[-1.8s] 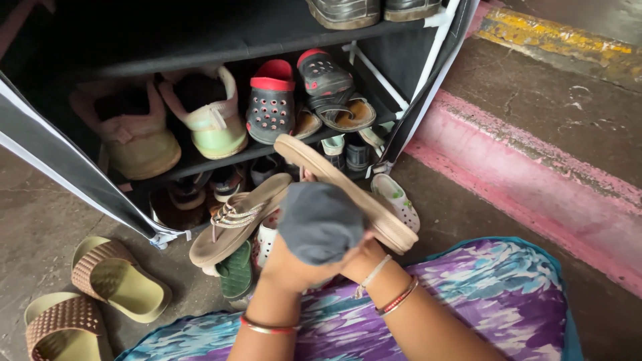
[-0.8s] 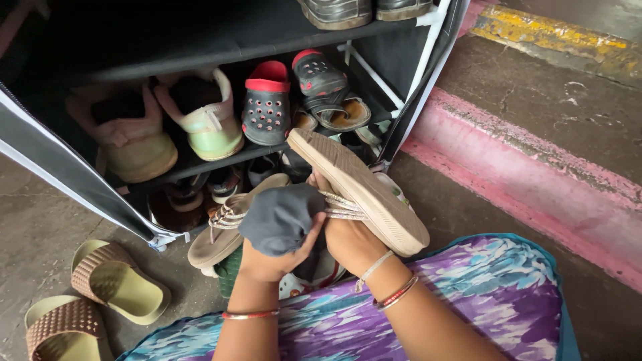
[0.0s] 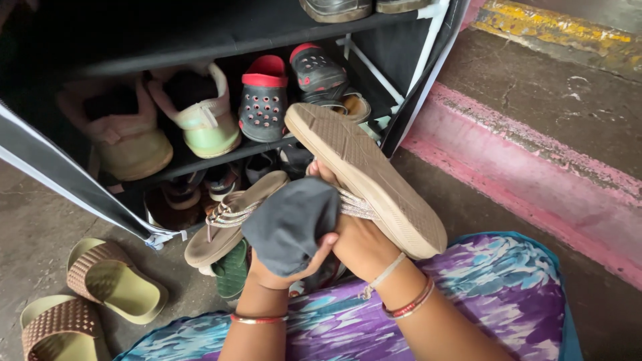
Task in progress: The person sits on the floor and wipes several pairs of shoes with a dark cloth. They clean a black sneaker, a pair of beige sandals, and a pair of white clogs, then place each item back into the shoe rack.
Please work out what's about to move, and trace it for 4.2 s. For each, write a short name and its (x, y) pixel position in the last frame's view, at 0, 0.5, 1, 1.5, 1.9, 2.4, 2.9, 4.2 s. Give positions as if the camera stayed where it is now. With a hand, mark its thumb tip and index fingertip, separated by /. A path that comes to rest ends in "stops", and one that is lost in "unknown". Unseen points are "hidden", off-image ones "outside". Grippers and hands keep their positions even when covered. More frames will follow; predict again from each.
dark grey cloth: (291, 226) (290, 226) (294, 208) (231, 200) (213, 208) (228, 201) (298, 214) (334, 256)
beige strappy sandal: (365, 180) (366, 175) (346, 175) (304, 204) (291, 216) (324, 236) (359, 223) (352, 210)
left hand: (338, 239)/(320, 198) (329, 238)/(311, 196) (300, 215)/(307, 181) (250, 187)/(271, 200) (232, 179)/(238, 166) (270, 199)/(259, 167) (327, 225)/(321, 199) (404, 276)/(386, 215)
right hand: (316, 223)/(310, 187) (316, 213)/(311, 162) (326, 226)/(317, 158) (318, 257)/(294, 196) (357, 189)/(352, 194) (336, 180)/(321, 166) (379, 163)/(362, 162) (391, 158)/(341, 144)

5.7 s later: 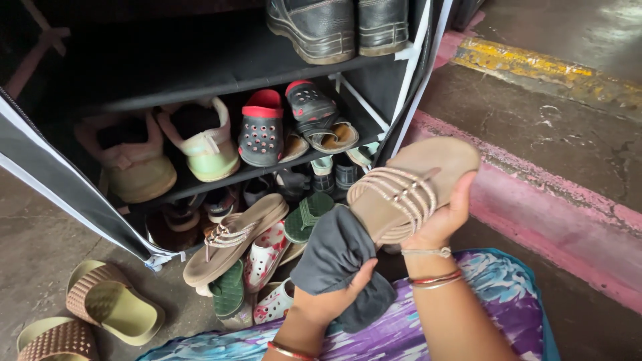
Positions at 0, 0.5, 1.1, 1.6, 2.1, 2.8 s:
dark grey cloth: (339, 261) (301, 254) (209, 260) (201, 237) (273, 250) (296, 257)
beige strappy sandal: (401, 196) (354, 203) (272, 241) (276, 211) (300, 190) (300, 184)
left hand: (372, 262)/(341, 219) (284, 216)/(294, 232) (134, 235)/(176, 240) (200, 205)/(206, 192) (300, 229)/(301, 222) (330, 253)/(313, 228)
right hand: (471, 176)/(430, 148) (421, 205)/(408, 147) (325, 228)/(309, 222) (318, 210)/(306, 205) (344, 200)/(332, 201) (343, 188)/(332, 167)

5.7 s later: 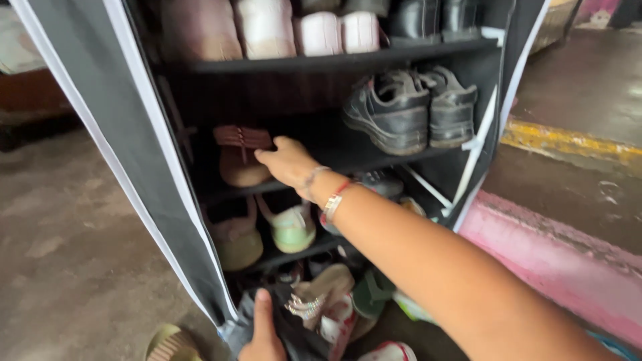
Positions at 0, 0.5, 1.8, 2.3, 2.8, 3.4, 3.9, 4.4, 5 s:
dark grey cloth: (281, 329) (274, 335) (376, 310) (338, 296) (298, 277) (395, 301) (357, 298) (370, 299) (360, 297)
beige strappy sandal: (321, 293) (321, 293) (416, 264) (433, 269) (364, 340) (417, 277) (398, 325) (401, 308) (396, 327)
left hand: (259, 302)/(267, 311) (220, 298)/(244, 288) (404, 297)/(393, 289) (334, 280)/(334, 259) (326, 275)/(318, 267) (426, 320)/(416, 294) (393, 295)/(384, 284) (406, 298)/(395, 286) (394, 293)/(386, 278)
right hand: (259, 151)/(265, 142) (364, 329)/(361, 311) (410, 279)/(391, 284) (463, 236)/(409, 234) (357, 319)/(347, 334) (426, 242)/(401, 248) (393, 290)/(366, 295) (404, 270)/(376, 280) (398, 286)/(375, 288)

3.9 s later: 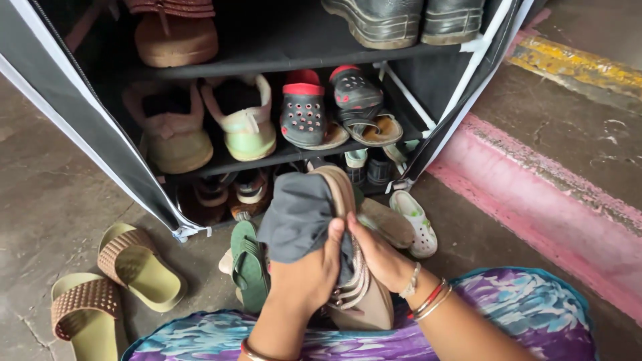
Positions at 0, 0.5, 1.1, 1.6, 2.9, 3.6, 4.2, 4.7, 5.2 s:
dark grey cloth: (301, 219) (316, 222) (303, 218) (298, 218) (259, 269) (301, 223) (330, 211) (334, 214) (361, 226)
beige strappy sandal: (349, 251) (356, 234) (349, 253) (345, 249) (298, 260) (338, 229) (369, 219) (382, 193) (385, 193)
left hand: (339, 219)/(336, 207) (356, 224)/(348, 210) (341, 217)/(336, 200) (339, 210)/(331, 205) (263, 206)/(268, 223) (305, 195)/(298, 231) (362, 218)/(354, 216) (365, 230)/(366, 215) (386, 247)/(384, 222)
right hand: (352, 217)/(328, 219) (370, 197)/(343, 205) (361, 213)/(342, 214) (347, 215)/(333, 208) (313, 262)/(304, 230) (371, 208)/(342, 205) (406, 188)/(370, 177) (395, 177)/(374, 173) (407, 171)/(370, 178)

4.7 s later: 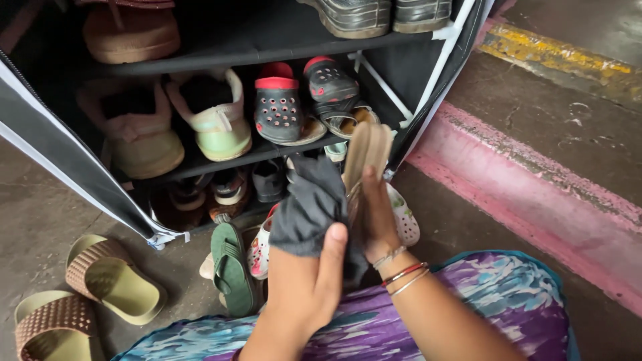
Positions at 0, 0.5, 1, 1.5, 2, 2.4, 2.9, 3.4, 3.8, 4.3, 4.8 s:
dark grey cloth: (313, 211) (343, 221) (310, 245) (259, 209) (262, 222) (270, 228) (303, 223) (345, 238) (340, 244) (327, 242) (348, 240)
beige strappy sandal: (361, 186) (363, 186) (391, 190) (374, 202) (323, 265) (350, 224) (361, 209) (405, 184) (403, 175) (370, 184) (406, 176)
left hand: (345, 225)/(346, 210) (368, 240)/(365, 215) (304, 225)/(304, 226) (282, 249)/(294, 220) (274, 196)/(301, 211) (242, 190)/(278, 185) (341, 231)/(342, 204) (379, 250)/(374, 220) (383, 259)/(374, 245) (362, 247)/(355, 237) (388, 247)/(381, 241)
right hand: (374, 169)/(354, 166) (386, 162)/(350, 171) (442, 143)/(394, 138) (423, 147)/(373, 147) (324, 226)/(307, 227) (362, 184)/(324, 182) (392, 158)/(353, 162) (458, 141)/(407, 132) (464, 150)/(415, 133) (397, 177)/(369, 161) (449, 154)/(407, 139)

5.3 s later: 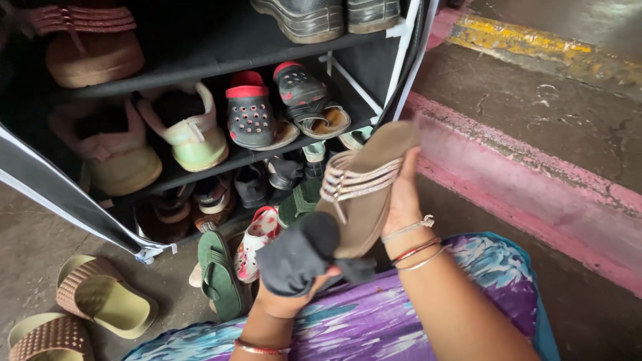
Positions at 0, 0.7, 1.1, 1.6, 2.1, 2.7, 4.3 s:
dark grey cloth: (299, 253) (262, 239) (317, 274) (216, 243) (336, 271) (227, 246) (173, 273)
beige strappy sandal: (367, 189) (324, 226) (343, 207) (329, 258) (329, 197) (331, 250) (211, 246)
left hand: (341, 265)/(328, 242) (280, 218)/(285, 217) (354, 280)/(350, 262) (218, 217)/(225, 207) (371, 305)/(367, 291) (238, 226)/(242, 215) (101, 260)/(140, 217)
right hand: (417, 146)/(357, 147) (351, 183)/(322, 191) (348, 186)/(329, 197) (311, 228)/(292, 254) (345, 224)/(322, 238) (337, 225)/(292, 248) (268, 291)/(265, 246)

